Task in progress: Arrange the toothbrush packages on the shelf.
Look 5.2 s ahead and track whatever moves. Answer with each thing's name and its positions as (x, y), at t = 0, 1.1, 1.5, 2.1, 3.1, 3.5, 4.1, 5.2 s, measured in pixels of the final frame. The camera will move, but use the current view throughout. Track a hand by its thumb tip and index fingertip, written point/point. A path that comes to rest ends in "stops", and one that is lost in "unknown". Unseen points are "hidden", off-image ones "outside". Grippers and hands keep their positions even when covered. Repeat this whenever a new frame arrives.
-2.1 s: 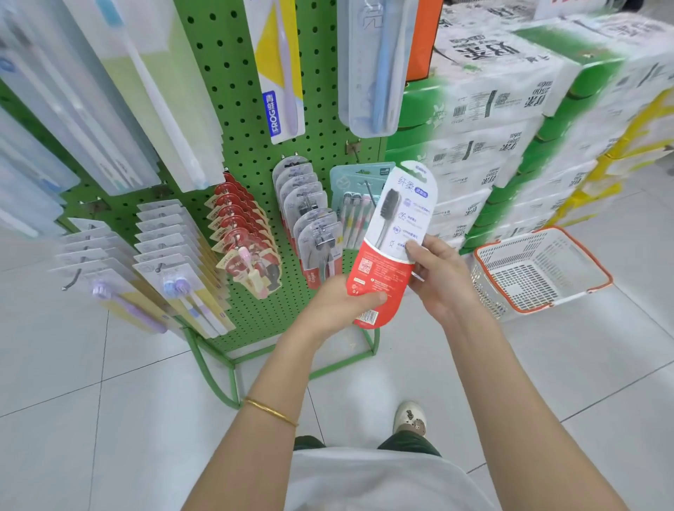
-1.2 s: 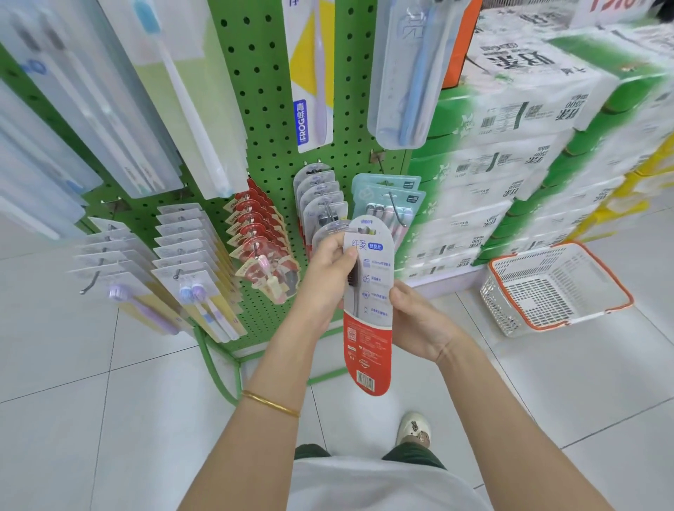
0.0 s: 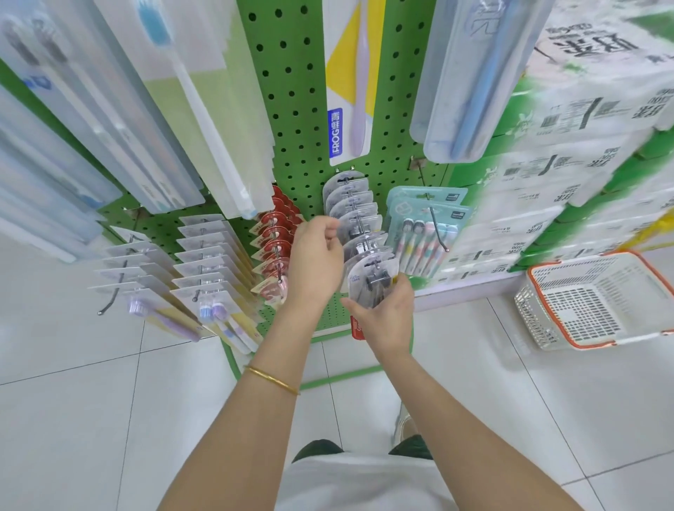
red and white Colgate toothbrush pack: (371, 289) (368, 281) (374, 284) (365, 272) stops
red and white Colgate toothbrush pack: hidden (356, 212) (348, 231) (324, 304) (481, 318) (506, 305) (460, 306) (428, 299)
left hand: (328, 238)/(338, 219) (337, 210)/(337, 211) (317, 239)/(312, 229) (299, 293)/(293, 289) (494, 352)/(466, 288) (474, 396)/(478, 297) (465, 342)/(471, 324) (336, 243)/(342, 225)
right hand: (340, 300)/(386, 285) (347, 301)/(399, 267) (350, 307)/(404, 272) (366, 327)/(400, 298) (512, 277)/(490, 283) (556, 268)/(509, 268) (473, 298)/(475, 285) (418, 298)/(399, 278)

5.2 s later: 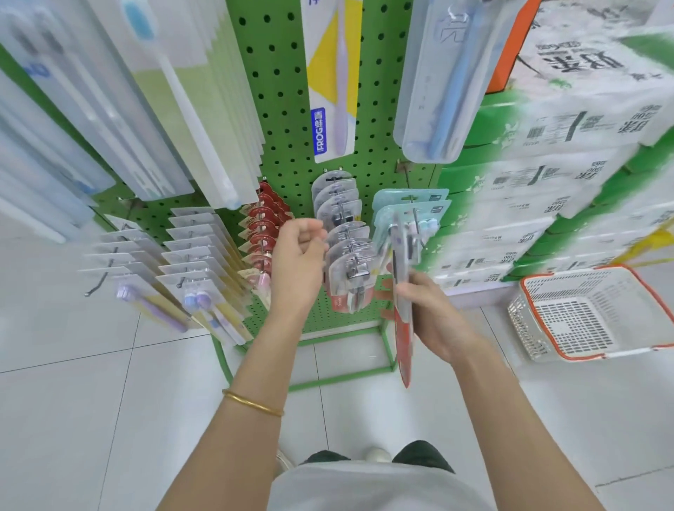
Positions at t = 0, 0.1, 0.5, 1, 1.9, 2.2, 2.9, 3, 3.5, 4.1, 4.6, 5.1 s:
red and white Colgate toothbrush pack: (403, 295) (391, 295) (363, 299) (355, 289) (352, 275) stops
red and white Colgate toothbrush pack: hidden hidden hidden hidden hidden (342, 192) (335, 199) (333, 203) (324, 222) (329, 262) (400, 280) (481, 274)
left hand: (317, 237)/(322, 220) (316, 242)/(323, 227) (316, 251)/(325, 238) (314, 249)/(323, 233) (317, 198)/(322, 189) (330, 192)/(331, 193) (306, 196)/(305, 196) (300, 199)/(300, 197) (295, 244)/(297, 241) (275, 189)/(285, 186) (371, 186)/(346, 165) (493, 268)/(460, 211)
right hand: (389, 291)/(379, 275) (369, 303)/(384, 278) (331, 314)/(385, 283) (324, 300)/(375, 278) (327, 296)/(378, 268) (356, 302)/(384, 270) (357, 265)/(378, 230) (356, 261)/(376, 226) (361, 265)/(374, 229) (355, 256)/(339, 241) (412, 264)/(407, 259) (496, 262)/(502, 264)

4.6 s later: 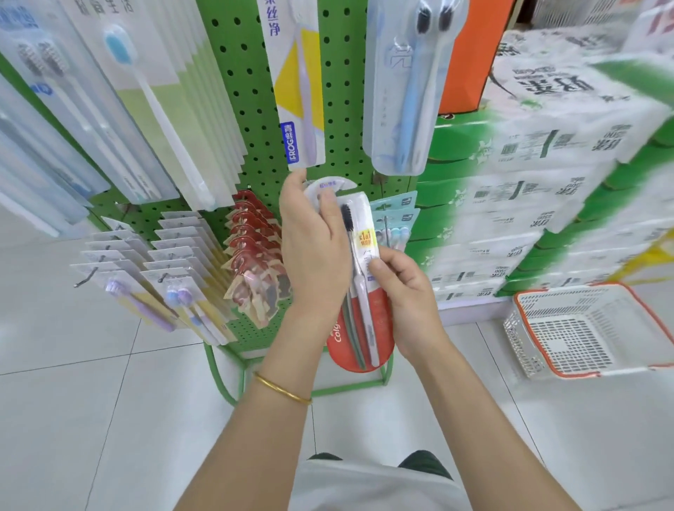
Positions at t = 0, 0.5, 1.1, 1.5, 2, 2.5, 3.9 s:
red and white Colgate toothbrush pack: (354, 276) (429, 272) (450, 266) (432, 285) (399, 308) (365, 305) (335, 300)
left hand: (324, 189)/(306, 171) (441, 267)/(411, 214) (438, 339)/(458, 275) (436, 296)/(431, 281) (376, 244)/(375, 235) (315, 243)/(319, 225) (297, 255)/(307, 237)
right hand: (368, 262)/(361, 256) (447, 262)/(450, 263) (467, 259)/(471, 257) (442, 284)/(451, 263) (414, 287)/(386, 276) (354, 310)/(351, 281) (301, 309)/(356, 286)

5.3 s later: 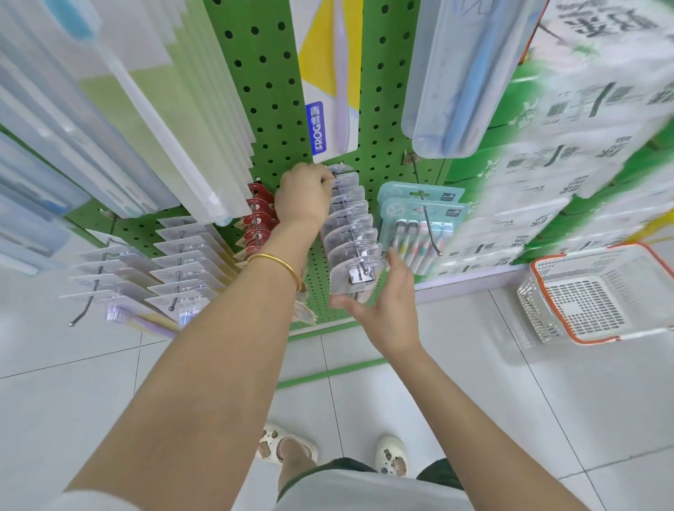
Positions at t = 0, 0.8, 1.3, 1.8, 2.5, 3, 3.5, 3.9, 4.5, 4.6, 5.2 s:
red and white Colgate toothbrush pack: (341, 181) (329, 200) (323, 231) (319, 308) (439, 339) (551, 325) (567, 299) (571, 263) (495, 329) (484, 342) (418, 359)
left hand: (321, 178)/(329, 184) (288, 210)/(292, 199) (287, 239)/(281, 230) (289, 266)/(279, 261) (379, 207)/(401, 209) (567, 319)/(550, 244) (554, 397)/(554, 279) (526, 360)/(544, 273) (485, 242)/(475, 232) (464, 237)/(462, 234) (398, 256)/(413, 248)
right hand: (333, 297)/(390, 248) (341, 296)/(391, 247) (345, 305)/(393, 253) (359, 306)/(387, 259) (446, 284)/(431, 285) (573, 275)/(573, 280) (591, 267)/(584, 266) (604, 252)/(563, 247) (501, 317)/(493, 287) (493, 328)/(476, 299) (431, 344)/(386, 312)

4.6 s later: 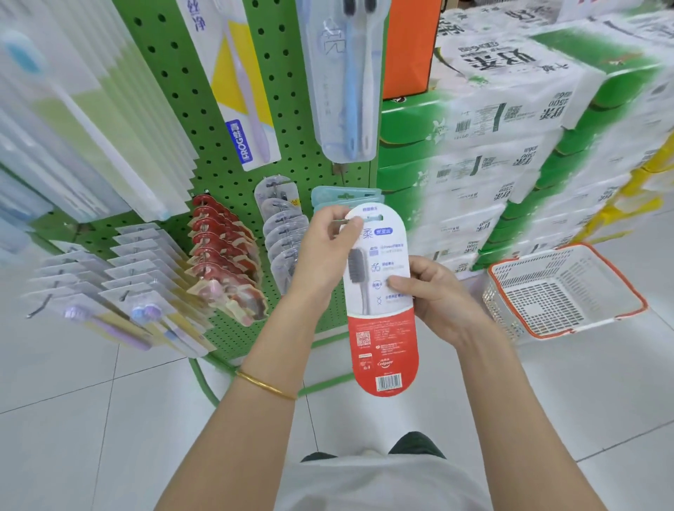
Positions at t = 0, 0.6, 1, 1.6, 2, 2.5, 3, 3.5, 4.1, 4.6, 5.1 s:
red and white Colgate toothbrush pack: (379, 299) (324, 316) (314, 310) (301, 289) (299, 277) stops
red and white Colgate toothbrush pack: hidden hidden (273, 186) (273, 186) (273, 186) (273, 186) (276, 182) (272, 183) (243, 199) (230, 208) (232, 231)
left hand: (358, 216)/(358, 215) (306, 235)/(318, 228) (248, 246)/(251, 231) (247, 244)/(250, 227) (253, 238)/(259, 224) (246, 207)/(256, 191) (251, 200)/(263, 181) (247, 201)/(266, 189) (233, 218)/(240, 208) (233, 229)/(227, 210) (224, 261)/(218, 229)
right hand: (383, 285)/(377, 269) (322, 293)/(308, 288) (287, 308)/(327, 277) (274, 295)/(321, 277) (272, 286)/(319, 270) (270, 285)/(316, 261) (277, 281)/(327, 244) (278, 281)/(328, 245) (278, 277)/(327, 247) (279, 271)/(323, 246) (282, 290)/(323, 255)

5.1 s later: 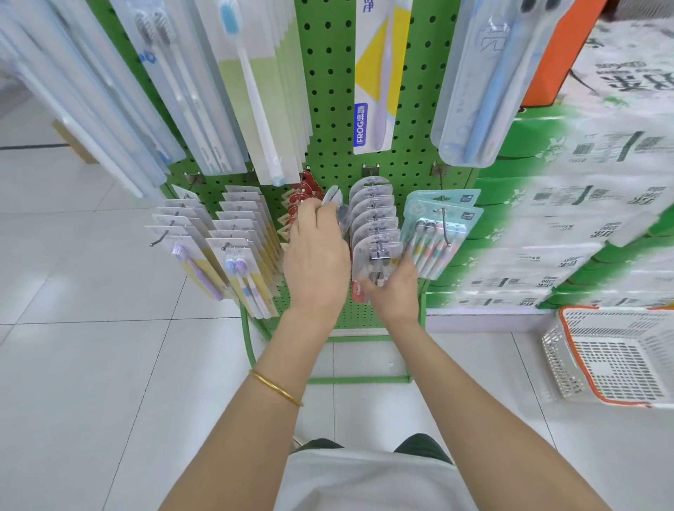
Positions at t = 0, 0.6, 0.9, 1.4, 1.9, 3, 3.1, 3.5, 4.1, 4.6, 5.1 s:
red and white Colgate toothbrush pack: (336, 209) (390, 281) (420, 278) (514, 259) (546, 265) (459, 293) (452, 299) (428, 308) (390, 298) (379, 284) (378, 267)
left hand: (324, 235)/(325, 204) (335, 223)/(350, 198) (392, 197)/(398, 188) (523, 279)/(512, 214) (522, 359)/(520, 243) (456, 217)/(457, 210) (446, 222)/(448, 213) (417, 225)/(431, 225) (365, 236)/(373, 233) (361, 252)/(366, 244) (357, 252)/(360, 237)
right hand: (358, 276)/(404, 252) (402, 254)/(397, 273) (429, 249)/(421, 275) (533, 245)/(526, 247) (569, 237)/(523, 249) (477, 283)/(471, 274) (479, 274)/(449, 270) (451, 276)/(397, 270) (364, 292)/(406, 269) (350, 289)/(399, 274) (350, 273)/(391, 269)

